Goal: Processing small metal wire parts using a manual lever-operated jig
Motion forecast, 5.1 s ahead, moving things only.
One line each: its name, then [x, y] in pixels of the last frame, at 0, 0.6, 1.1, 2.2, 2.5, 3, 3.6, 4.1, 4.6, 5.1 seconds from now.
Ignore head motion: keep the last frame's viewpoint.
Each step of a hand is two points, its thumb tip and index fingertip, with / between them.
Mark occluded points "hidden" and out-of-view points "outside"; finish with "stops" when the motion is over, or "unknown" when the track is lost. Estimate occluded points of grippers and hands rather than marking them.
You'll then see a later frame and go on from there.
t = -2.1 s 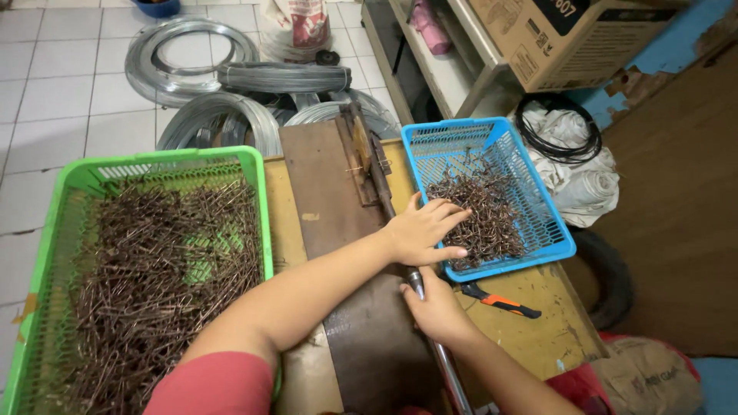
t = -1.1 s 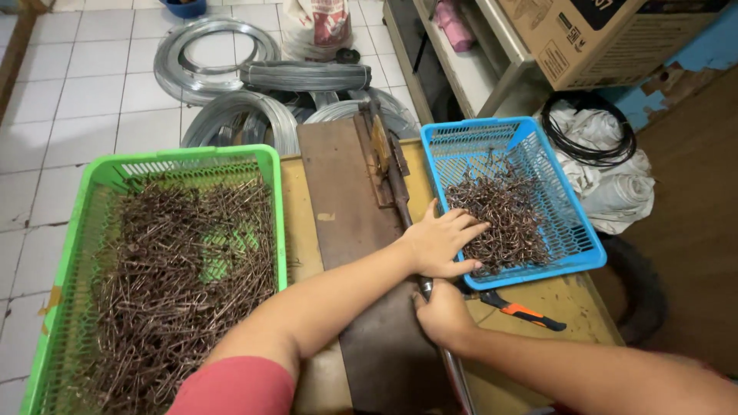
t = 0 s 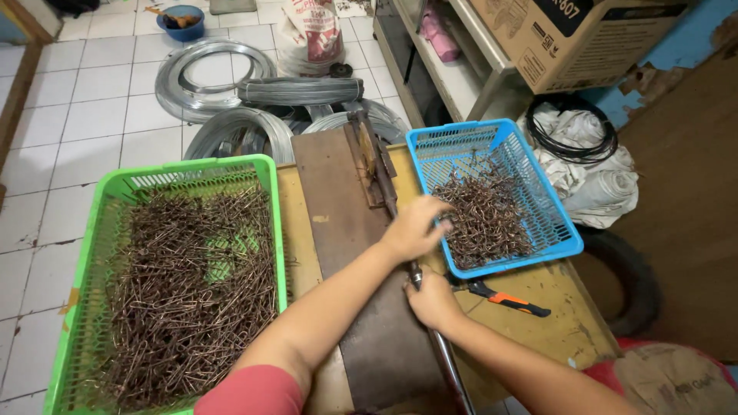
long metal jig lever: [415, 273] [416, 282] [433, 237] [428, 256] [429, 261] [420, 280] stops
small bent copper wire piece: hidden [358, 173] [356, 176] [355, 185] [368, 187] [355, 170] [366, 171] [361, 168] [347, 179] hidden
left hand: [452, 224]/[452, 206] [356, 177]/[359, 169] [353, 174]/[356, 173] [356, 182]/[361, 184] [360, 181]/[362, 179] [349, 162]/[354, 163] [365, 164]/[367, 164] [355, 158]/[359, 159] [344, 169]/[347, 172] [404, 229]/[406, 231]
right hand: [406, 279]/[414, 281] [400, 288]/[412, 253] [420, 230]/[426, 198] [417, 264]/[422, 228] [414, 269]/[421, 236] [406, 284]/[416, 263] [402, 280]/[409, 268] stops

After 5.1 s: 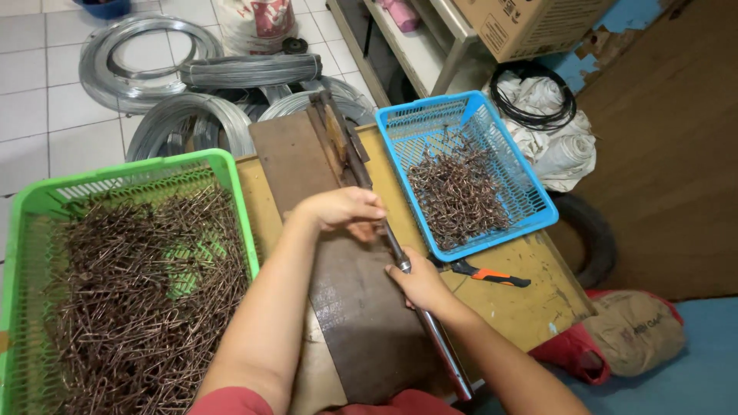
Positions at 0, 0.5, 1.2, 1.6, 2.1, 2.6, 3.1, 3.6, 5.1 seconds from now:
left hand: [386, 216]/[387, 217] [421, 210]/[427, 195] [324, 227]/[322, 211] [189, 242]/[184, 241] [208, 266]/[213, 264] [199, 242]/[195, 226] [187, 225]/[187, 206] [183, 218]/[195, 207] [297, 253]/[295, 239]
right hand: [389, 269]/[390, 258] [386, 267]/[388, 257] [385, 272]/[391, 233] [390, 265]/[397, 223] [393, 264]/[399, 229] [392, 264]/[398, 229] [392, 266]/[399, 230] [391, 266]/[399, 230] [398, 270]/[399, 246]

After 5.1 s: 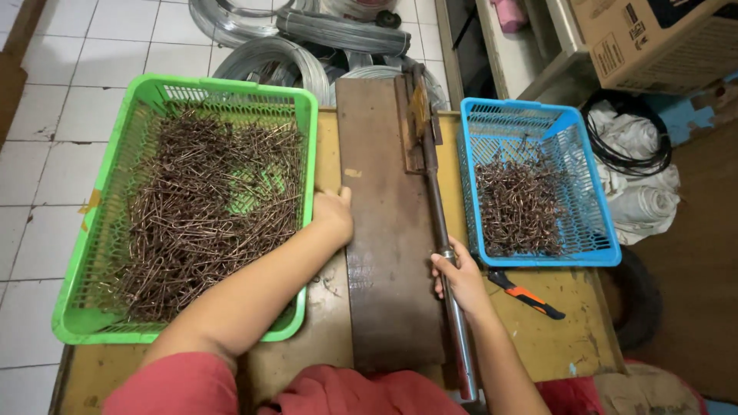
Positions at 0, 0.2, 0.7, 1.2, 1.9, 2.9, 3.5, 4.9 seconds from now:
long metal jig lever: [447, 255] [448, 257] [445, 256] [444, 255] [446, 253] [448, 254] [447, 251] [490, 205]
small bent copper wire piece: hidden hidden hidden hidden hidden [255, 172] [254, 169] [405, 135]
left hand: [340, 211]/[341, 198] [333, 224]/[335, 210] [330, 238]/[317, 226] [341, 230]/[335, 217] [290, 227]/[279, 194] [251, 160]/[253, 157] [255, 163]/[250, 153] [406, 133]/[404, 131]
right hand: [433, 257]/[440, 236] [433, 257]/[438, 238] [430, 257]/[432, 238] [430, 258]/[432, 238] [431, 255]/[432, 236] [433, 254]/[432, 234] [433, 253]/[432, 234] [481, 228]/[481, 189]

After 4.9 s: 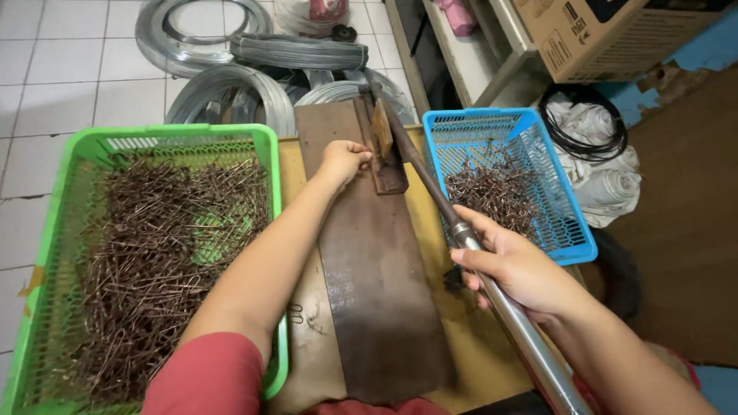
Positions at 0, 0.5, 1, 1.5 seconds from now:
long metal jig lever: [464, 234] [452, 251] [440, 270] [439, 273]
left hand: [371, 155]/[369, 153] [360, 150]/[363, 141] [372, 153]/[370, 135] [370, 156]/[371, 161]
right hand: [457, 263]/[453, 216] [442, 279]/[444, 223] [429, 286]/[434, 241] [427, 279]/[434, 243]

